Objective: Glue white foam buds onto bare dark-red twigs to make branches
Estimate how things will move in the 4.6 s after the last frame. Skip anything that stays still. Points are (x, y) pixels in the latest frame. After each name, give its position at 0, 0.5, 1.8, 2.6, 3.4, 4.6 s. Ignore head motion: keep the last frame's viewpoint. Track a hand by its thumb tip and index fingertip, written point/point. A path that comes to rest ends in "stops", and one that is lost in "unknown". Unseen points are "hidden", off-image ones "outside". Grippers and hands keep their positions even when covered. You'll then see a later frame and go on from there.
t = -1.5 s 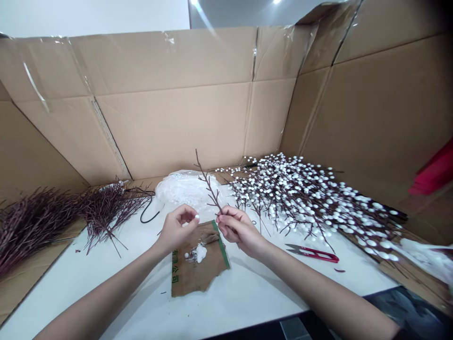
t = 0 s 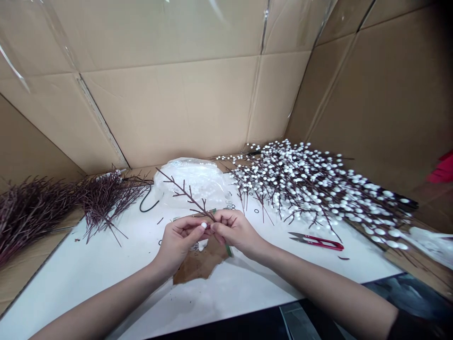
dark-red twig: (201, 209) (200, 209) (199, 209) (205, 200) (208, 196) (209, 201)
white foam bud: (204, 226) (204, 226) (205, 226) hidden (223, 200) (223, 213)
white foam bud: hidden hidden hidden hidden (197, 201) (204, 215)
left hand: (204, 227)/(207, 225) (204, 227)/(206, 225) (206, 228)/(209, 226) (194, 198)/(197, 200) (197, 204)/(196, 203) (205, 214)/(210, 212)
right hand: (211, 227)/(220, 234) (209, 226)/(219, 234) (208, 225)/(218, 234) (214, 209)/(219, 210) (217, 207)/(219, 211) (215, 212)/(221, 220)

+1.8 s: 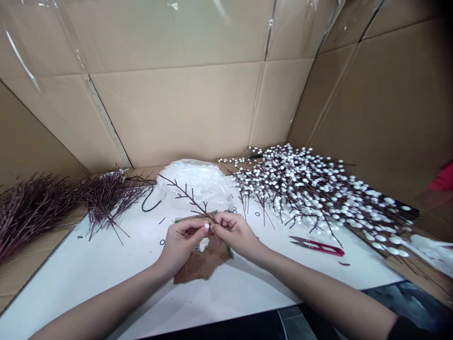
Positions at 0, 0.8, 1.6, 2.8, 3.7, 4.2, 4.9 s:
dark-red twig: (202, 210) (207, 201) (210, 198) (211, 202) (206, 206) stops
white foam bud: (207, 227) hidden (225, 201) (225, 214) (221, 220) (219, 223) (219, 223)
white foam bud: hidden hidden (199, 202) (207, 216) (209, 218) stops
left hand: (208, 228)/(211, 226) (196, 199)/(199, 201) (199, 205)/(198, 204) (208, 215)/(212, 212) (208, 218)/(208, 217) (209, 219)/(207, 220) (210, 220)/(208, 221)
right hand: (210, 226)/(220, 235) (216, 210)/(221, 212) (219, 208)/(221, 213) (217, 213)/(222, 221) (220, 221)/(222, 229) stops

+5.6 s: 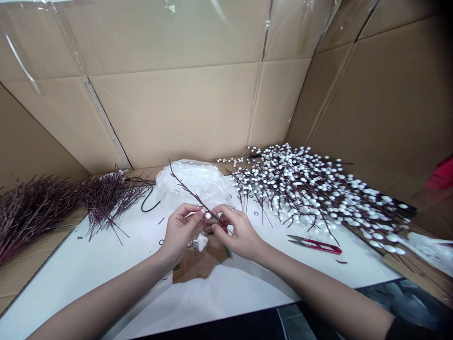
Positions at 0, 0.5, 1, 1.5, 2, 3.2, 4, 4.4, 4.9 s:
dark-red twig: (204, 206) (208, 209) (216, 205) (219, 201) (219, 201) stops
white foam bud: (208, 215) (210, 224) (215, 222) (219, 216) (220, 217) (222, 223) hidden hidden hidden
white foam bud: hidden hidden hidden hidden (194, 195) (210, 211) stops
left hand: (204, 212)/(201, 211) (207, 217)/(207, 215) (206, 210)/(209, 212) (190, 193)/(194, 193) (191, 195)/(196, 194) (210, 211)/(211, 209) stops
right hand: (214, 225)/(212, 222) (215, 214)/(210, 211) (217, 212)/(219, 219) (220, 205)/(220, 214) (219, 206)/(222, 215) (217, 213)/(228, 223) stops

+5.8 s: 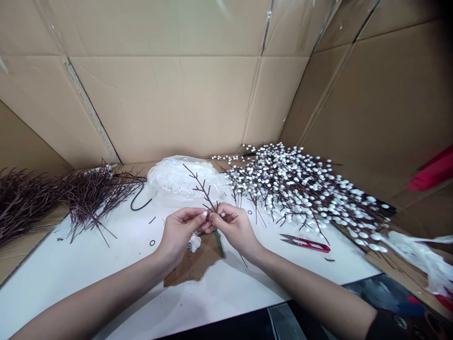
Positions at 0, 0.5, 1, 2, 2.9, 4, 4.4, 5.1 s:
dark-red twig: (212, 206) (212, 203) (211, 209) (204, 217) (209, 221) (222, 201) (212, 209) (210, 209)
white foam bud: hidden hidden hidden (193, 222) hidden (228, 218) (216, 230) (224, 225)
white foam bud: hidden hidden (208, 218) (205, 226) (217, 220) (231, 200) (223, 211) (222, 214)
white foam bud: hidden hidden hidden hidden hidden (186, 187) (196, 214) (199, 216)
left hand: (207, 214)/(206, 213) (209, 212)/(208, 211) (202, 207)/(202, 206) (200, 207)/(199, 210) (192, 204)/(190, 207) (186, 188)/(188, 185) (198, 217)/(197, 212) (202, 219)/(200, 215)
right hand: (208, 214)/(219, 225) (210, 210)/(219, 222) (215, 208)/(212, 209) (204, 214)/(203, 212) (217, 212)/(212, 204) (218, 206)/(221, 213) (207, 213)/(213, 224) (205, 215)/(214, 227)

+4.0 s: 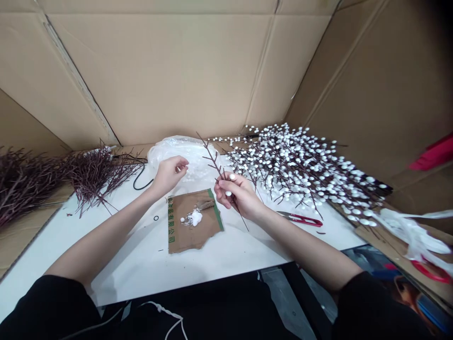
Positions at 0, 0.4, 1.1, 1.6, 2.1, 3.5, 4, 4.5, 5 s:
dark-red twig: (222, 178) (212, 185) (211, 185) (209, 187) (209, 187) (207, 189) (214, 184) (212, 186) (211, 187)
white foam bud: (229, 194) (216, 203) (224, 200) (223, 202) (222, 202) (222, 206) hidden hidden hidden
white foam bud: (232, 177) (224, 187) (222, 190) (220, 193) (219, 193) (219, 195) (225, 189) (224, 193) (224, 196)
white foam bud: (187, 166) (197, 189) (200, 192) (199, 193) (201, 194) (201, 194) (206, 190) (205, 193) (204, 194)
left hand: (186, 168)/(189, 165) (199, 192)/(198, 188) (203, 195)/(200, 191) (203, 195)/(200, 192) (203, 196)/(200, 192) (204, 197)/(204, 196) (207, 194)/(205, 190) (206, 194)/(203, 191) (205, 196)/(198, 195)
right hand: (218, 182)/(221, 188) (208, 189)/(214, 199) (206, 190)/(214, 201) (205, 192)/(211, 203) (205, 192)/(211, 203) (205, 195)/(210, 207) (209, 188)/(216, 201) (209, 192)/(215, 204) (209, 195)/(216, 207)

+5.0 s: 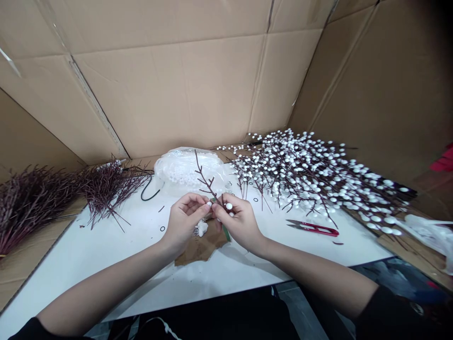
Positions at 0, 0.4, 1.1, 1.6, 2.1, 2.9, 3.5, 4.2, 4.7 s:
dark-red twig: (215, 197) (214, 198) (228, 190) (228, 191) (228, 194) (223, 197) (222, 198) stops
white foam bud: hidden hidden (232, 206) (234, 208) (234, 211) (234, 218) stops
white foam bud: (229, 206) (227, 209) (240, 189) (239, 190) (239, 193) (236, 199) (235, 198) (232, 199) (231, 200)
white foam bud: (209, 204) (208, 205) (219, 193) (220, 196) (219, 201) (218, 209) (217, 210) stops
white foam bud: hidden hidden hidden hidden (201, 184) (214, 202) (213, 204) stops
left hand: (210, 206)/(203, 206) (210, 207)/(201, 208) (189, 181)/(194, 181) (189, 180)/(193, 179) (202, 185)/(199, 183) (213, 202)/(216, 198) (213, 203)/(216, 201) (215, 205)/(217, 202) (214, 208)/(217, 203)
right hand: (214, 205)/(221, 218) (213, 208)/(223, 220) (224, 191)/(225, 202) (224, 195)/(227, 204) (224, 198)/(226, 207) (222, 206)/(230, 216) (220, 206)/(228, 215) (219, 206)/(227, 214) (217, 208)/(225, 215)

